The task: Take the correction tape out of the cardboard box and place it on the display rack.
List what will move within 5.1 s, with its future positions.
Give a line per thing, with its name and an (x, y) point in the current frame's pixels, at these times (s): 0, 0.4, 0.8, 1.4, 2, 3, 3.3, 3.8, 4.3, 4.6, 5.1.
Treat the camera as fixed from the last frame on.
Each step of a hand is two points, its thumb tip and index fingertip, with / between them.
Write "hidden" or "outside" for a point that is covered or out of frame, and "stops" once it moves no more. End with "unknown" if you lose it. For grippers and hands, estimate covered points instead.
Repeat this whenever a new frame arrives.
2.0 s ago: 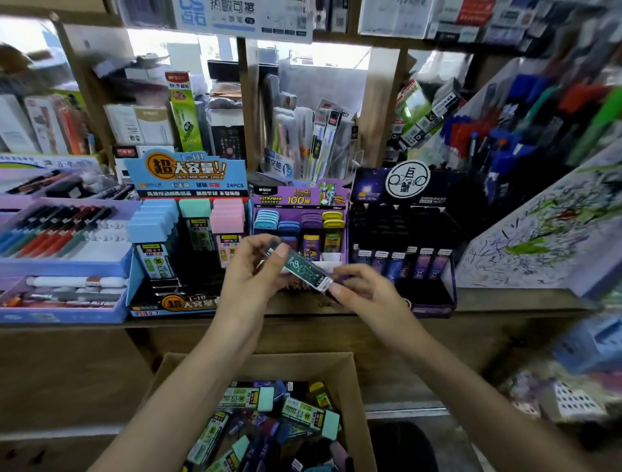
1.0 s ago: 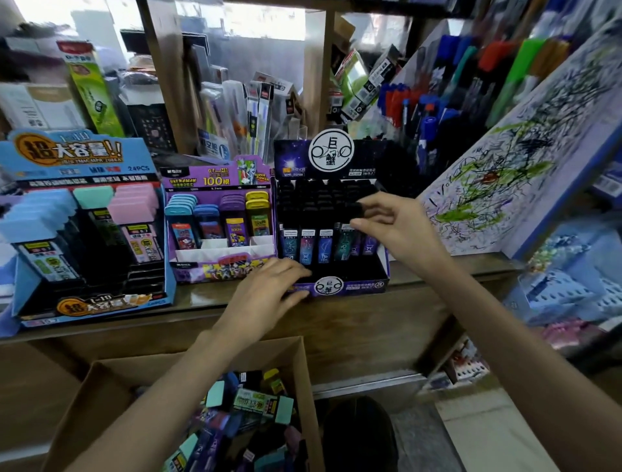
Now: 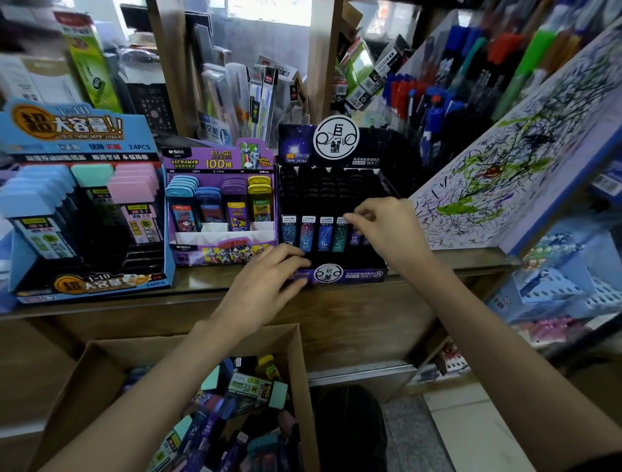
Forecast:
light blue cartoon case with red label: hidden (263, 460) (263, 460) (255, 457) (246, 470) (259, 421) (259, 401) (237, 391) (236, 348) (238, 299) (96, 223)
slim blue-violet case with black cap: hidden hidden hidden hidden hidden hidden hidden (226, 367) (202, 339) (184, 308) (18, 292)
slim purple case with black cap: hidden (233, 457) (233, 457) (233, 457) (233, 457) (222, 423) (224, 398) (214, 405) (202, 377) (174, 336) (7, 315)
left hand: (305, 277)/(310, 258) (225, 401)/(235, 384) outside/(188, 471) outside/(200, 442) (216, 441)/(202, 450) (206, 446)/(206, 416) (207, 428)/(209, 398) (227, 392)/(226, 375) (207, 348)/(220, 336) (180, 302)/(190, 299) (11, 282)/(34, 276)
right hand: (343, 212)/(350, 211) (313, 322)/(309, 316) (261, 454)/(265, 432) (251, 467)/(270, 434) outside/(250, 458) (249, 415)/(250, 400) (250, 393)/(253, 377) (225, 381)/(227, 367) (243, 322)/(226, 319) (242, 275)/(229, 273) (102, 198)/(107, 187)

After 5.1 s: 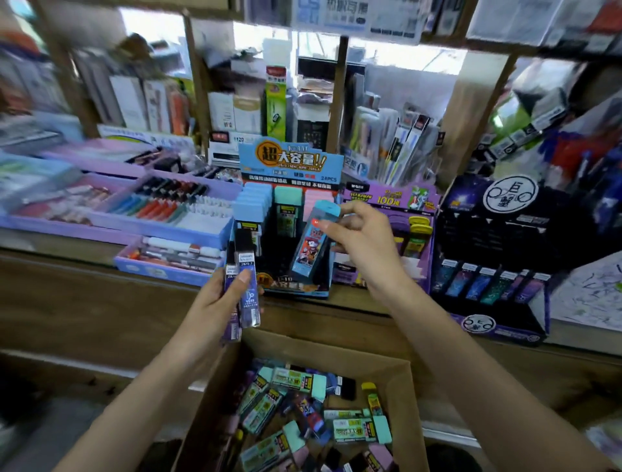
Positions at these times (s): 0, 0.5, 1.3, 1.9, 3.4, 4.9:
light blue cartoon case with red label: (314, 239) (352, 218) (351, 224) hidden (348, 238) (348, 238)
slim blue-violet case with black cap: (248, 279) (224, 271) (257, 276) (292, 280) (522, 288) (517, 291)
slim purple case with black cap: (231, 294) (204, 282) (239, 287) (273, 290) (407, 313) (542, 291)
left hand: (247, 272)/(256, 269) (218, 259)/(224, 244) (254, 262)/(257, 252) (293, 269)/(297, 256) (418, 295)/(425, 300) (450, 304)/(460, 310)
right hand: (318, 220)/(328, 213) (349, 206)/(353, 196) (352, 216)/(358, 196) (332, 234)/(327, 234) (532, 271)/(534, 252) (563, 274)/(570, 265)

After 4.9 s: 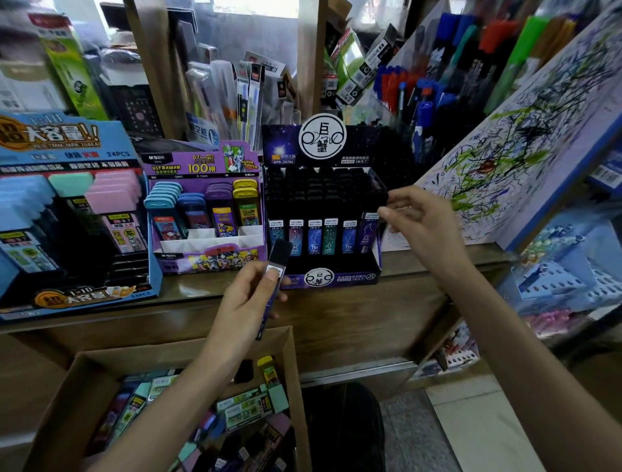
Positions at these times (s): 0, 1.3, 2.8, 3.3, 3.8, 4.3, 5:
slim dark blue case with black cap: (271, 289) (259, 223) (275, 245) stops
wide mint green case: (256, 407) (256, 407) (256, 407) (250, 410) (235, 406) (170, 395) (50, 263)
wide mint green case: (169, 456) (169, 456) (169, 456) (173, 456) (161, 440) (145, 390) (15, 343)
left hand: (274, 270)/(286, 272) (203, 281)/(197, 251) (161, 432)/(167, 408) outside/(169, 426) (158, 448)/(152, 441) (151, 392)/(154, 367) (4, 329)/(29, 307)
right hand: (379, 210)/(381, 200) (259, 199)/(257, 187) (236, 398)/(234, 392) (259, 421)/(251, 388) (230, 425)/(239, 392) (176, 412)/(164, 353) (88, 233)/(80, 223)

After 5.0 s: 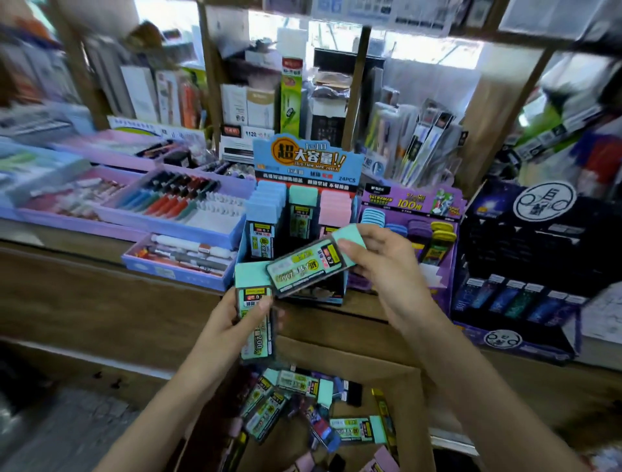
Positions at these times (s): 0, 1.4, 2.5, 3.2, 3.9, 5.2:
wide mint green case: (313, 261) (300, 215) hidden hidden hidden hidden
wide mint green case: (255, 311) (233, 282) (295, 219) (299, 225) stops
wide mint green case: outside outside outside outside hidden (304, 420)
wide pink case: outside outside outside outside outside (340, 430)
left hand: (268, 301)/(273, 287) (239, 267)/(249, 259) (264, 229)/(256, 196) (266, 256)/(266, 236) outside (301, 369)/(334, 395)
right hand: (338, 243)/(339, 235) (300, 199)/(298, 185) (298, 202)/(295, 193) (315, 206)/(319, 191) outside (367, 425)/(357, 414)

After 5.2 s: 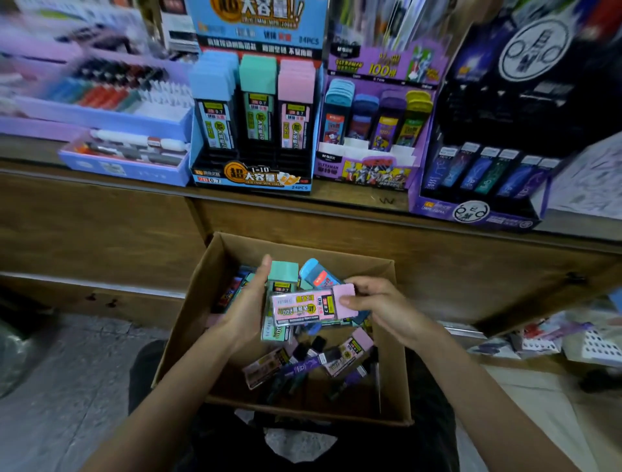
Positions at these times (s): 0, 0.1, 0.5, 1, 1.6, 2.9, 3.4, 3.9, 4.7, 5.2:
wide mint green case: (279, 301) (280, 300) (284, 292) (276, 217) (247, 207) (259, 202) (221, 200) (222, 204) (228, 102) (259, 104)
wide pink case: (313, 306) (314, 301) (310, 280) (295, 199) (270, 189) (299, 150) (293, 108) (284, 113) (290, 123) (290, 123)
light blue cartoon case with red label: (328, 285) (329, 279) (351, 244) (400, 143) (338, 111) hidden hidden hidden hidden hidden
left hand: (274, 259)/(307, 280) (292, 273)/(302, 276) (297, 277)/(306, 263) (280, 201)/(285, 186) (254, 189)/(260, 170) (261, 169)/(273, 162) (213, 162)/(228, 159) (212, 165)/(227, 161) (225, 71)/(225, 61) (206, 103)/(205, 67)
right hand: (339, 301)/(329, 293) (338, 293)/(327, 286) (353, 245)/(344, 249) (393, 152)/(405, 142) (337, 116)/(345, 103) (319, 123)/(314, 114) (293, 86)/(289, 68) (281, 90)/(283, 74) (227, 35)/(227, 44) (250, 57)/(253, 59)

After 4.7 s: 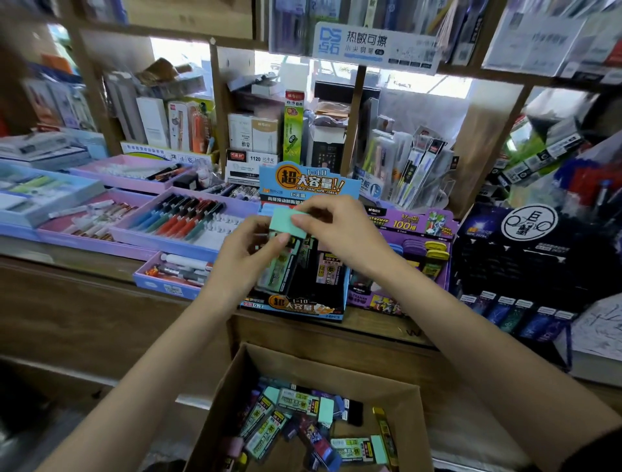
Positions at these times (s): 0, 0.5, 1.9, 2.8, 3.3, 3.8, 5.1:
wide mint green case: (282, 250) (302, 242) (299, 248) stops
wide mint green case: (305, 404) (305, 404) (305, 404) (311, 424) (323, 454) (326, 453) (346, 424)
blue cartoon case and mint case bunch: hidden hidden (265, 423) (276, 430) (280, 432) (285, 434) (301, 419)
left hand: (287, 235)/(287, 228) (261, 245)/(265, 218) (268, 423)/(267, 395) (281, 464)/(275, 420) (288, 441)/(262, 422) (294, 441)/(273, 422) (305, 412)/(302, 404)
right hand: (293, 214)/(290, 217) (302, 217)/(303, 215) (332, 389)/(325, 382) (322, 442)/(323, 408) (339, 449)/(349, 428) (332, 454)/(342, 448) (353, 421)/(356, 399)

